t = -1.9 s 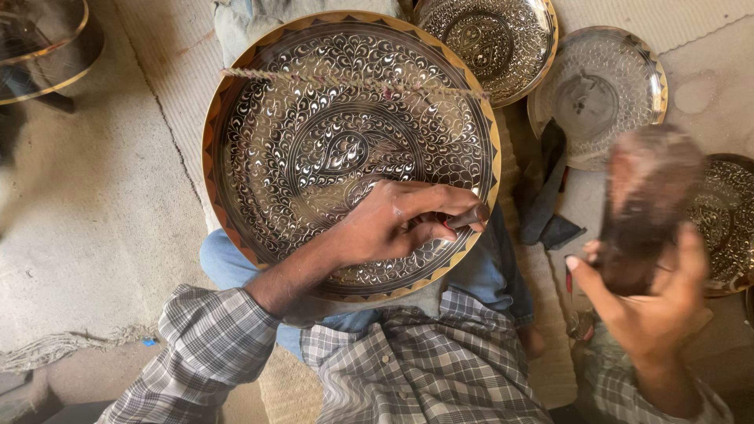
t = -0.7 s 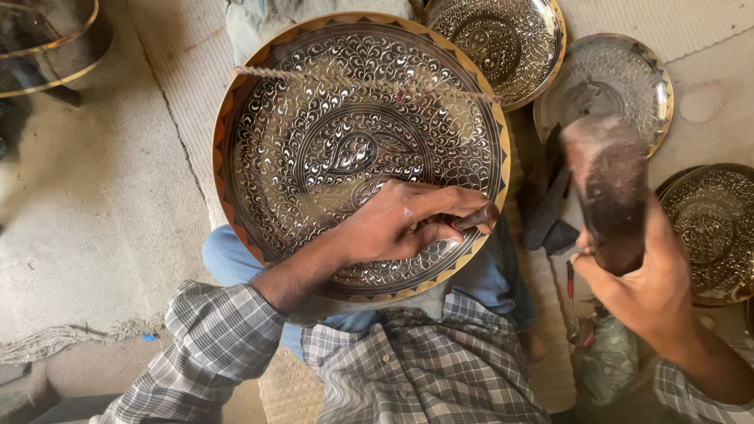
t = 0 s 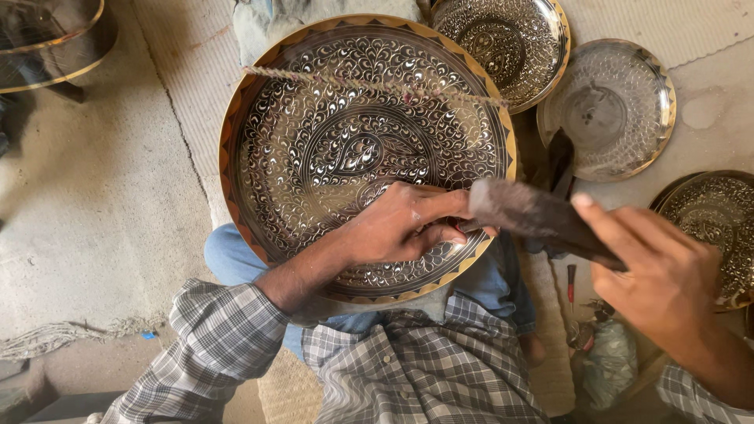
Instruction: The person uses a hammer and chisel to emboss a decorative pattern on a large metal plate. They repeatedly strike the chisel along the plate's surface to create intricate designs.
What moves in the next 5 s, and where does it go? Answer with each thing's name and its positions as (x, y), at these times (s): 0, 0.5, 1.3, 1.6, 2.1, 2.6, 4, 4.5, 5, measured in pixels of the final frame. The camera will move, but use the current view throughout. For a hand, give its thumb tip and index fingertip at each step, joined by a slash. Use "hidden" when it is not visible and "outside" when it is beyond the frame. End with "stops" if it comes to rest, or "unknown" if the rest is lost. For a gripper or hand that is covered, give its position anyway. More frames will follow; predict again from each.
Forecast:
dark wooden block mallet: (544, 219) (612, 200) (621, 205) (551, 216) (632, 176) (550, 200) (592, 196) (560, 236) (671, 274)
small dark metal chisel: (470, 225) (480, 222) (482, 218) (479, 218) (484, 207) (479, 211) (475, 184) (482, 200) (488, 211)
left hand: (461, 235)/(488, 207) (460, 233)/(487, 203) (468, 235)/(498, 199) (472, 231)/(496, 202) (469, 223)/(495, 186) (471, 221)/(491, 198) (467, 208)/(485, 165) (469, 221)/(494, 181) (470, 224)/(503, 196)
right hand: (600, 242)/(588, 194) (601, 248)/(640, 180) (616, 240)/(683, 204) (596, 253)/(593, 208) (587, 240)/(618, 181) (607, 233)/(594, 178) (561, 247)/(603, 186) (510, 267)/(541, 245) (596, 273)/(722, 261)

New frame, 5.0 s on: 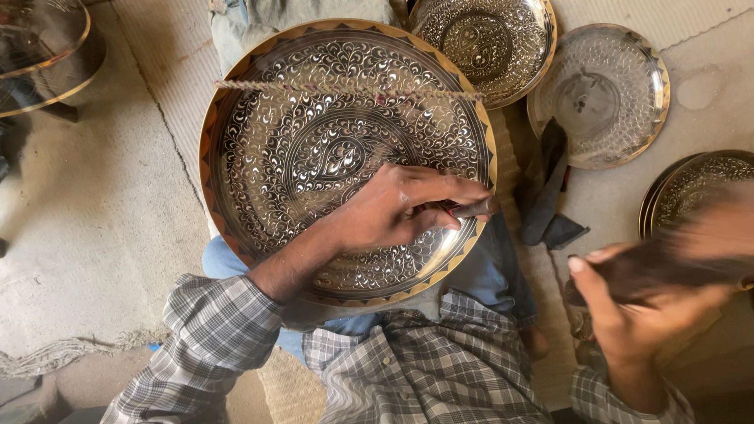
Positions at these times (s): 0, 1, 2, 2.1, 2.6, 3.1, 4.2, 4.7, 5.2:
dark wooden block mallet: (666, 261) (605, 195) (594, 192) (548, 209) (574, 198) (549, 240) (663, 276) (587, 232) (545, 233)
small dark metal chisel: (472, 210) (473, 211) (475, 210) (468, 213) (465, 188) (462, 242) (468, 240) stops
left hand: (455, 223)/(486, 193) (456, 225)/(483, 195) (460, 222)/(489, 196) (462, 224)/(484, 203) (460, 205)/(480, 171) (449, 256)/(481, 233) (453, 253)/(490, 224) (451, 251)/(486, 225) (443, 242)/(482, 220)
right hand: (590, 264)/(716, 246) (575, 248)/(616, 186) (590, 235)/(611, 189) (595, 234)/(603, 191) (572, 236)/(610, 190) (500, 278)/(530, 256) (567, 283)/(643, 256) (557, 274)/(604, 218) (568, 270)/(584, 225)

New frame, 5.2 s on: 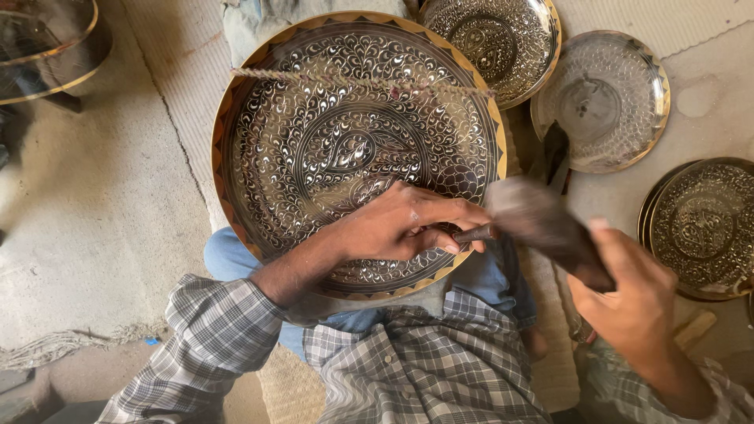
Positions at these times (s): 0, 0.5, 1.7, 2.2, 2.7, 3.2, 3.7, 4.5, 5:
dark wooden block mallet: (549, 232) (627, 214) (547, 236) (522, 188) (507, 137) (464, 154) (463, 157) (449, 183) (453, 185)
small dark metal chisel: (474, 234) (476, 237) (371, 221) (384, 221) (385, 216) (389, 214) (376, 216) (382, 223) (381, 215)
left hand: (448, 237)/(489, 215) (443, 237)/(487, 218) (396, 239)/(373, 201) (398, 240)/(381, 204) (397, 235)/(384, 199) (399, 238)/(393, 205) (393, 231)/(377, 204) (394, 231)/(378, 206) (394, 228)/(381, 195)
right hand: (570, 269)/(588, 224) (566, 270)/(588, 221) (485, 263)/(523, 233) (530, 231)/(557, 164) (539, 205)/(542, 124) (527, 201)/(476, 141) (563, 177)/(494, 133) (529, 197)/(473, 144) (532, 206)/(466, 145)

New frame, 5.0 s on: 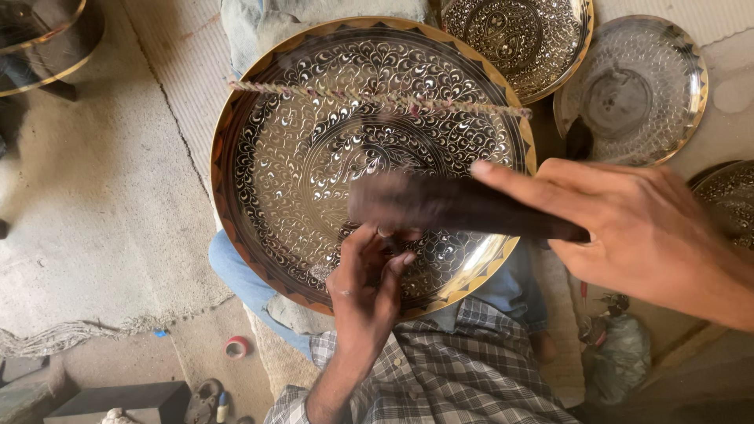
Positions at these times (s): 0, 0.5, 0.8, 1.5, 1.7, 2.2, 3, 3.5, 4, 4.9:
dark wooden block mallet: (465, 207) (462, 213) (476, 176) (641, 212) (579, 226) (529, 285) (524, 291) stops
small dark metal chisel: (388, 239) (392, 249) (395, 235) hidden hidden hidden (188, 273) (179, 248) (157, 89) (198, 74)
large engraved black and gold plate: (373, 168) (373, 168) (373, 168) (373, 168) (373, 168) (373, 168) (373, 168) (373, 168) (368, 179) (362, 180)
left hand: (401, 251)/(387, 218) (400, 251)/(391, 227) (403, 254)/(394, 226) (426, 377)/(446, 377) outside (363, 356)/(369, 354) (222, 272)/(159, 255) (208, 251)/(155, 233) (174, 108)/(135, 67) (208, 108)/(176, 65)
right hand: (552, 234)/(483, 170) (559, 237)/(493, 165) (563, 225)/(492, 170) (571, 220)/(598, 195) (547, 239)/(569, 222) (528, 276)/(533, 260) (560, 236)/(556, 237) (534, 205)/(544, 203) (529, 182)/(540, 183) (495, 244)/(501, 267)

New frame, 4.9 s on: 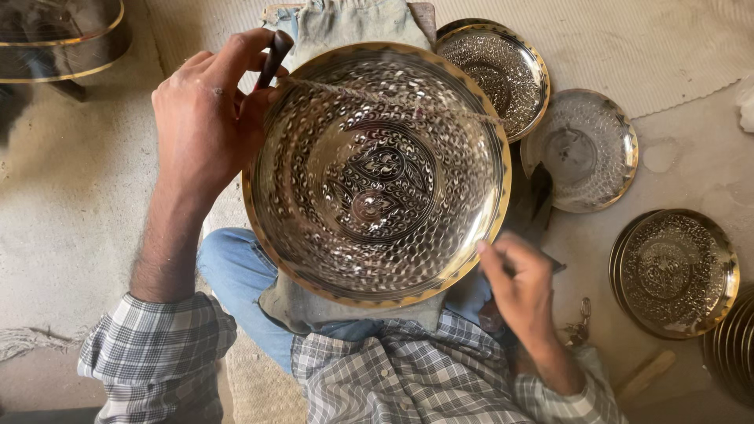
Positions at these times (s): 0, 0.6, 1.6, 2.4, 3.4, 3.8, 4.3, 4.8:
dark wooden block mallet: (495, 311) (495, 311) (590, 288) (614, 242) (541, 202) (539, 198) (492, 216) (526, 202)
small dark metal chisel: (273, 61) (280, 106) (433, 212) (445, 229) (449, 223) stops
large engraved black and gold plate: (377, 175) (397, 167) stops
left hand: (270, 90)/(262, 50) (287, 116)/(285, 89) (425, 229)/(441, 199) (431, 241)/(452, 210) stops
right hand: (481, 245)/(484, 267) (514, 245)/(507, 250) (524, 301)/(538, 269) (542, 284)/(614, 244) (532, 257)/(568, 190) (535, 252)/(571, 184) (535, 250)/(534, 197) (536, 252)/(561, 185)

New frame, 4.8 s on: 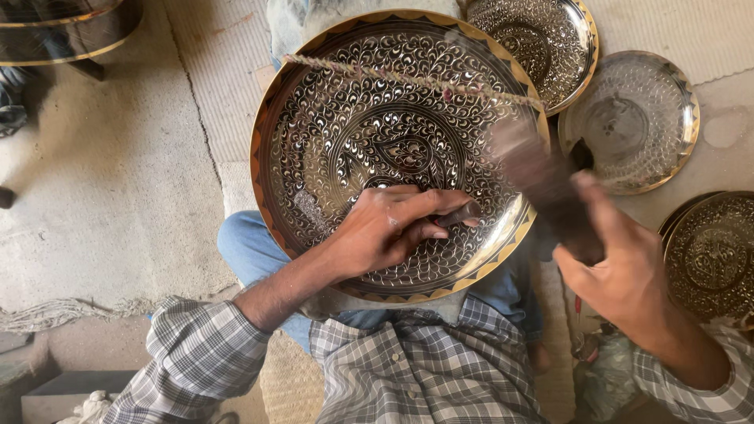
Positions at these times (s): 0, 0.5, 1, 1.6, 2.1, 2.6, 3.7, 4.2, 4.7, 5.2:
dark wooden block mallet: (549, 191) (560, 174) (677, 191) (507, 214) (563, 202) (514, 215) (508, 210) (505, 210) (550, 200) (510, 198)
small dark metal chisel: (457, 214) (455, 209) (448, 216) (443, 221) (450, 221) (442, 222) (438, 214) (416, 201) (420, 209) (424, 209)
left hand: (436, 231)/(461, 199) (439, 222)/(463, 192) (433, 230)/(457, 200) (434, 231)/(462, 201) (429, 232)/(462, 203) (436, 232)/(462, 204) (423, 217)/(452, 192) (407, 220)/(415, 190) (414, 223)/(426, 199) (415, 226)/(428, 196)
right hand: (560, 247)/(590, 173) (559, 242)/(604, 161) (582, 237)/(682, 192) (562, 250)/(549, 196) (550, 253)/(576, 188) (564, 243)/(553, 196) (564, 246)/(545, 191) (557, 242)/(552, 188) (571, 230)/(620, 189) (544, 254)/(558, 180)

